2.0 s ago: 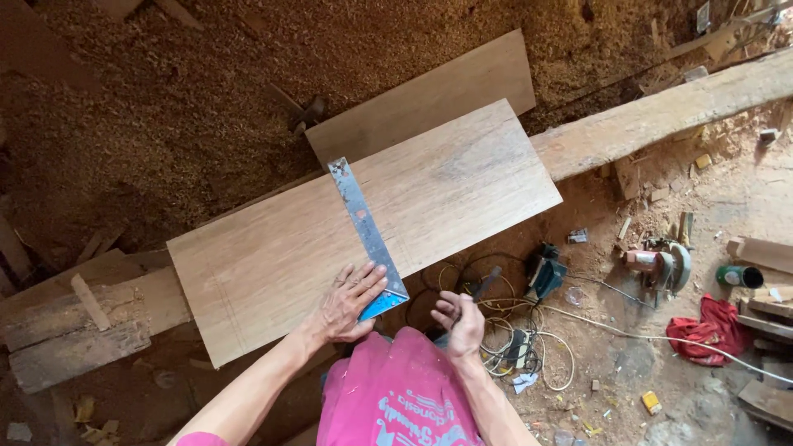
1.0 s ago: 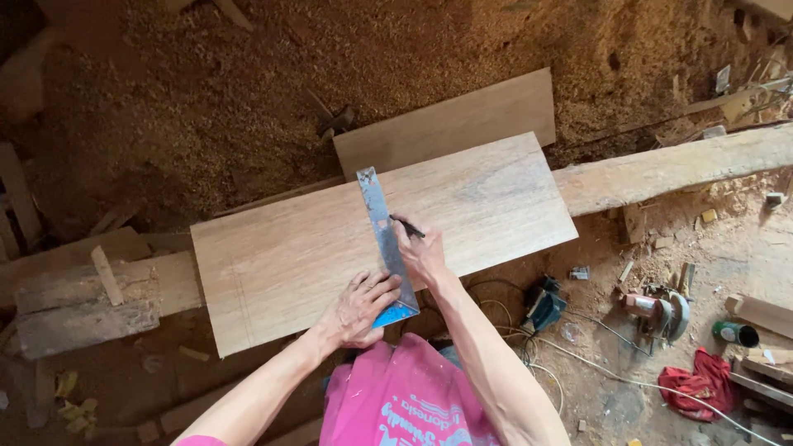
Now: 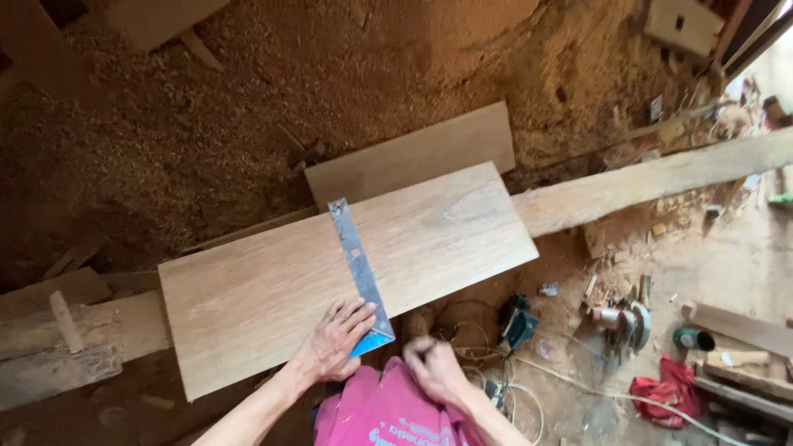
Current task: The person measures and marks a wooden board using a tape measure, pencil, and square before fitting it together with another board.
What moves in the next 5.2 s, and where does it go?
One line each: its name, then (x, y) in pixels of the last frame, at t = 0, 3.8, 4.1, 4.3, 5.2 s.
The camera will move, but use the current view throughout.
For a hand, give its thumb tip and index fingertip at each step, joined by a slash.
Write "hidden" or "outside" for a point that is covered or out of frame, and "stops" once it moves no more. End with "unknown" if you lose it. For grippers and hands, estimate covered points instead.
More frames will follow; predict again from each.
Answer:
steel try square with blue handle: (361, 269) (326, 275) stops

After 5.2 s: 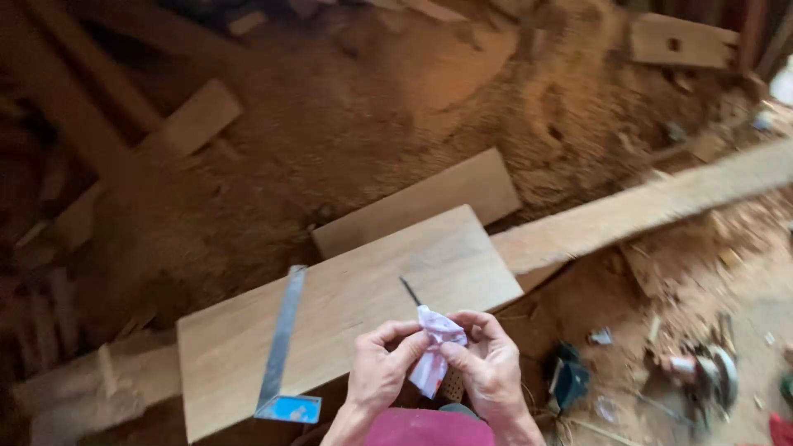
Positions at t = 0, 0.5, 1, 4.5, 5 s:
crumpled pink paper: (434, 347) (371, 349) (348, 370) hidden hidden
left hand: (426, 342)/(429, 328) (361, 356)/(366, 353) (318, 359)/(322, 364) unknown
right hand: (447, 345)/(454, 318) (392, 330)/(390, 315) (366, 352)/(363, 331) unknown

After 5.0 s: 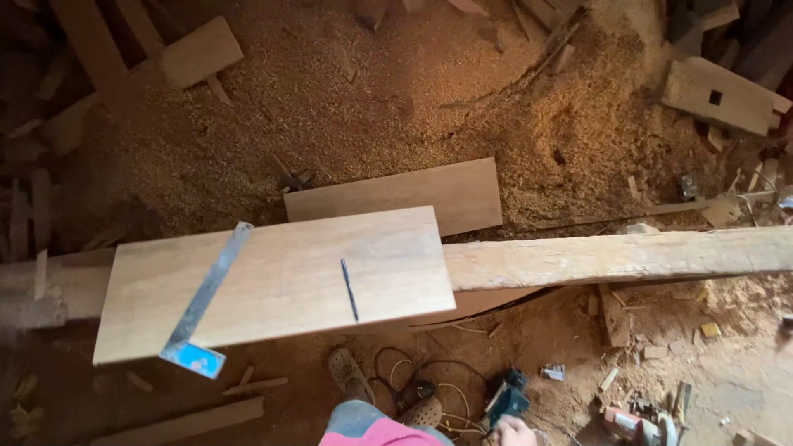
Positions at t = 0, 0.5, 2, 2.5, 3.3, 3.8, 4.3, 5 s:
crumpled pink paper: hidden hidden (254, 324) (275, 325) (257, 331) (278, 328) (281, 327) (257, 316)
white paper slip: hidden hidden (289, 303) (294, 293) (294, 282) (305, 271) (310, 266) hidden

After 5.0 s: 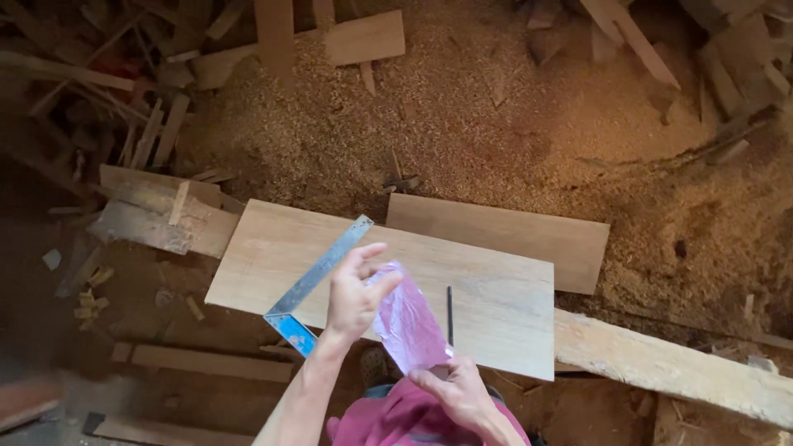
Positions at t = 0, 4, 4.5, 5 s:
steel try square with blue handle: (313, 275) (439, 304) (460, 338) (478, 338)
black pencil: (450, 316) (468, 281) (504, 345) (524, 353)
right hand: (418, 375)/(424, 375) (442, 286)/(479, 291) (479, 335)/(507, 346) (487, 344)/(489, 346)

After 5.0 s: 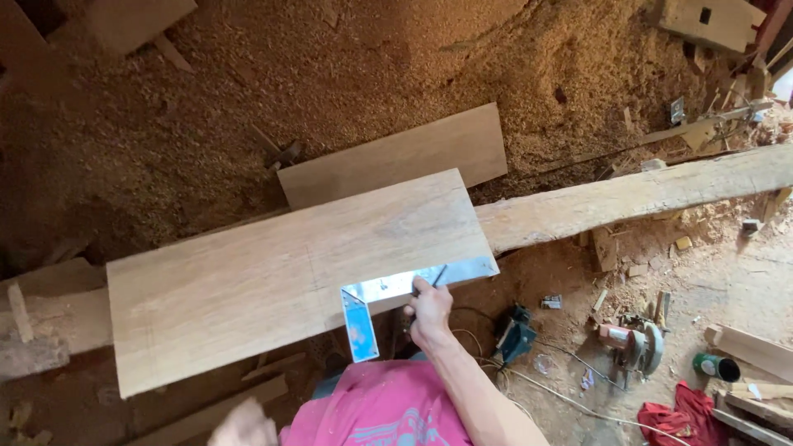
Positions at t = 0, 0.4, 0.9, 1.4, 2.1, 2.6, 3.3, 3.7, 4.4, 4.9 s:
steel try square with blue handle: (396, 285) (390, 290) (385, 306) (386, 307) (385, 309) (383, 308) (377, 309) (378, 309) (377, 309) (386, 308)
black pencil: (436, 280) (459, 279) (485, 278) (486, 281) (507, 297) (497, 293) (455, 261) (454, 261) (453, 260) (522, 258)
left hand: (250, 427)/(252, 411) (351, 313)/(348, 310) (343, 323)/(340, 330) (352, 324)/(341, 327) stops
right hand: (418, 278)/(421, 279) (425, 284)/(424, 287) (467, 281)/(469, 275) (467, 285)/(469, 279) (490, 296)/(488, 296) (504, 283)/(481, 289) (435, 278)/(430, 275) (432, 278)/(428, 276) (431, 278)/(428, 277) (502, 258)/(488, 268)

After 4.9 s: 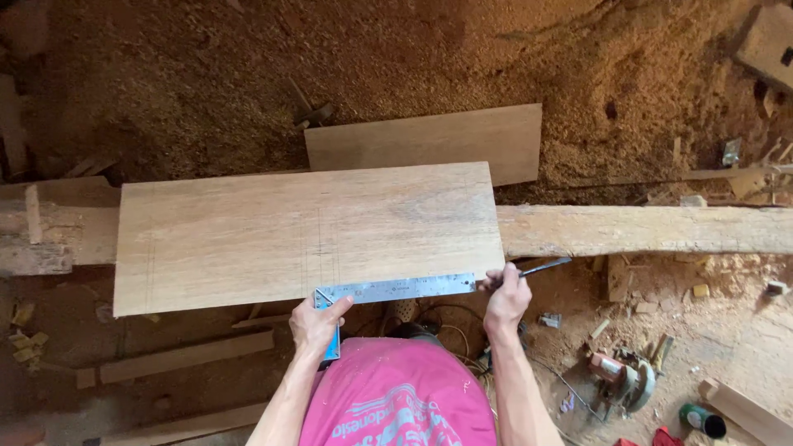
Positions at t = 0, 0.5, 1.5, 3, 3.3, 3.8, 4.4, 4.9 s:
steel try square with blue handle: (384, 290) (353, 315) (109, 321) (112, 315) (116, 314) (114, 313) (120, 315) (126, 316)
black pencil: (535, 269) (474, 283) (224, 284) (226, 285) (225, 286) (221, 287) (245, 306) (243, 303)
left hand: (349, 299)/(338, 303) (315, 323)/(307, 326) (60, 329)/(59, 332) (66, 321)/(58, 324) stops
right hand: (513, 265)/(496, 272) (442, 302)/(445, 308) (217, 321)/(224, 307) (216, 317)/(223, 309) (218, 318)/(222, 309) (213, 319)/(220, 310) (221, 304)/(223, 296) (219, 301)/(222, 296)

